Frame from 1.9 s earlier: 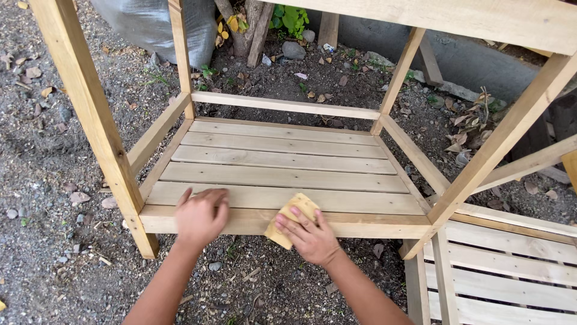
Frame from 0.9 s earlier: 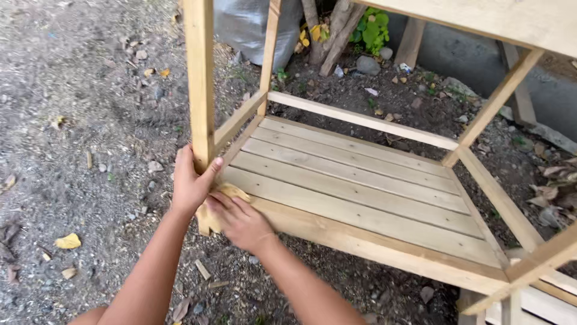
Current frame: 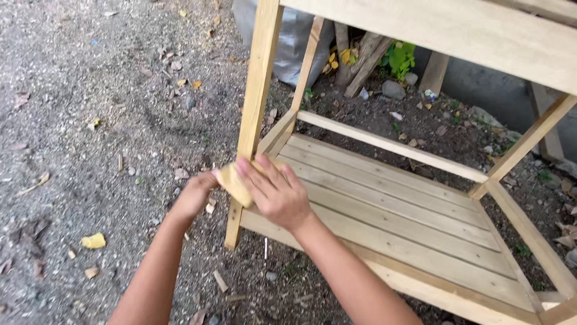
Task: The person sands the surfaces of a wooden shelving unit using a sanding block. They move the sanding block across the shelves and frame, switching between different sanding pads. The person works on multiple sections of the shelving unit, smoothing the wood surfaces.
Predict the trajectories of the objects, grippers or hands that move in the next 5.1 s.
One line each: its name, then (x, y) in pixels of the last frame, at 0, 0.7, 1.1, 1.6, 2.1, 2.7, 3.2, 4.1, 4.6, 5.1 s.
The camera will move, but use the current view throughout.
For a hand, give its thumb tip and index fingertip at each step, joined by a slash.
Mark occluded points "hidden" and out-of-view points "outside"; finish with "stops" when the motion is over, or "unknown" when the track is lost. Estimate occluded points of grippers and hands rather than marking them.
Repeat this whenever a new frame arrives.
yellow and black sandpaper: (239, 181) (227, 220) (242, 173) (273, 30) (323, 262) (457, 291) (499, 323) (491, 322) (486, 317) (514, 313)
left hand: (218, 174)/(228, 177) (185, 176)/(195, 169) (193, 178)/(199, 169) (208, 162)/(197, 140) (291, 215)/(300, 192) (398, 250)/(398, 234) (390, 254)/(389, 237) (380, 241)/(381, 232) stops
right hand: (257, 191)/(247, 173) (242, 227)/(225, 202) (255, 191)/(245, 168) (276, 70)/(259, 32) (329, 283)/(318, 260) (429, 292)/(443, 277) (467, 306)/(493, 321) (460, 307)/(470, 315) (457, 299)/(474, 313) (490, 318)/(485, 316)

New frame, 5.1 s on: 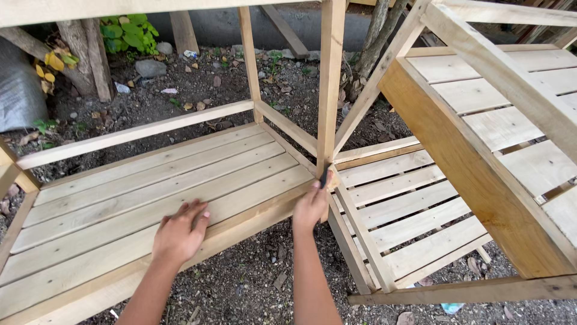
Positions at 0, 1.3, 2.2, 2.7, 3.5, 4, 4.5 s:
yellow and black sandpaper: (328, 178) (338, 57) (337, 18) (331, 45) outside outside outside
left hand: (206, 215)/(205, 202) (215, 222)/(208, 203) (262, 40)/outside (242, 22)/outside (250, 35)/outside (242, 33)/outside (244, 34)/outside
right hand: (319, 194)/(319, 193) (330, 68)/(345, 51) (325, 59)/(340, 32) (327, 68)/(339, 36) outside outside outside

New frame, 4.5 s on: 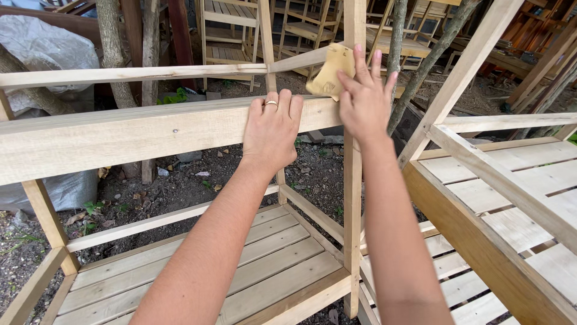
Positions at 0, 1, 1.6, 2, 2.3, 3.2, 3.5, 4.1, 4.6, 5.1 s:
yellow and black sandpaper: (332, 72) hidden (286, 83) (281, 109) (299, 136) (330, 54) outside outside outside outside
left hand: (280, 143)/(291, 100) (287, 151)/(292, 102) (255, 98)/(240, 110) (248, 116)/(235, 118) (211, 128)/(203, 117) (255, 6)/outside outside outside outside outside
right hand: (348, 89)/(336, 76) (315, 68)/(315, 50) (302, 86)/(301, 80) (285, 102)/(283, 101) (265, 139)/(263, 143) (351, 20)/(351, 33) outside outside outside outside

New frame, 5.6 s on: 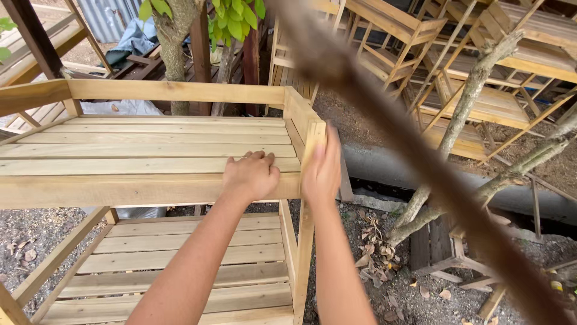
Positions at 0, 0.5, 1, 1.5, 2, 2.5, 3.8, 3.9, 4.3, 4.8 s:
yellow and black sandpaper: (315, 149) (307, 189) (305, 277) (306, 287) (317, 246) (327, 248) (310, 270) (311, 235) (305, 274) (313, 255)
left hand: (272, 165)/(270, 156) (272, 167)/(269, 163) (276, 168)/(271, 167) (279, 166)/(278, 151) (278, 284)/(274, 260) (268, 310)/(268, 284) (263, 307)/(265, 281) (262, 307)/(263, 281) (259, 305)/(261, 280) (288, 254)/(289, 236)
right hand: (321, 150)/(330, 131) (314, 181)/(330, 162) (297, 265)/(326, 251) (297, 276)/(333, 262) (317, 246)/(328, 234) (321, 254)/(313, 259) (313, 264)/(307, 272) (315, 243)/(305, 242) (308, 271)/(300, 275) (319, 250)/(314, 265)

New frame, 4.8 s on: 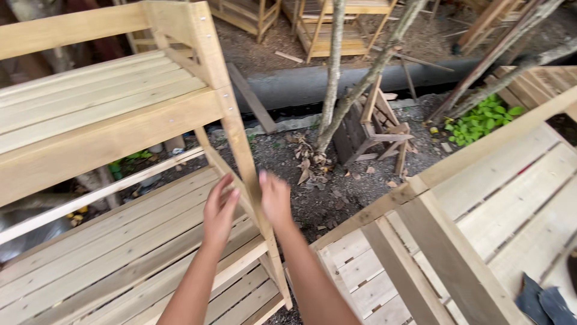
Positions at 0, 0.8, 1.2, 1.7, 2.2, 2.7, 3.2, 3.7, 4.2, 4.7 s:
yellow and black sandpaper: (261, 184) (271, 202) (253, 212) (244, 183) (239, 172) (256, 216) (260, 225) (253, 199) (251, 180) (258, 207)
left hand: (236, 194)/(229, 179) (227, 169)/(237, 163) (245, 198)/(249, 207) (259, 200)/(247, 187) (253, 188)/(238, 170) (268, 230)/(256, 219) (266, 224)/(253, 215) (262, 211)/(253, 202) (262, 202)/(251, 190) (268, 218)/(254, 203)
right hand: (264, 176)/(265, 193) (269, 202)/(264, 211) (268, 198)/(263, 204) (277, 207)/(262, 203) (282, 212)/(272, 206) (292, 235)/(285, 231) (293, 246)/(286, 241) (301, 242)/(295, 237) (292, 240)/(289, 228) (302, 234)/(302, 217)

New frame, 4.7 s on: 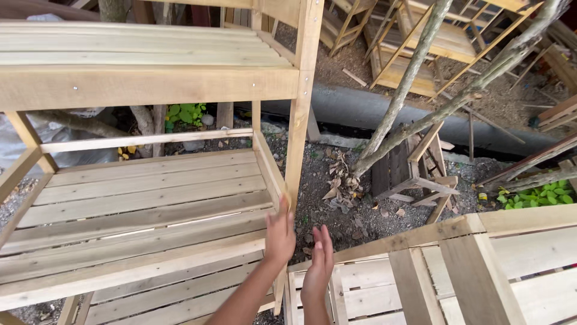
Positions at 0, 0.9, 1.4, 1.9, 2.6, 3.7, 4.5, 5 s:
yellow and black sandpaper: (286, 200) (288, 218) (285, 211) (273, 181) (271, 140) (274, 165) (285, 202) (256, 224)
left hand: (292, 213)/(283, 196) (292, 229)/(283, 209) (286, 220)/(280, 206) (277, 182)/(279, 191) (270, 142)/(271, 144) (272, 157)/(270, 161) (285, 224)/(287, 214) (222, 227)/(223, 225)
right hand: (319, 241)/(324, 226) (318, 249)/(314, 239) (327, 249)/(322, 239) (316, 252)/(312, 242) (297, 229)/(301, 211) (311, 237)/(319, 215) (312, 256)/(315, 237) (266, 223)/(263, 217)

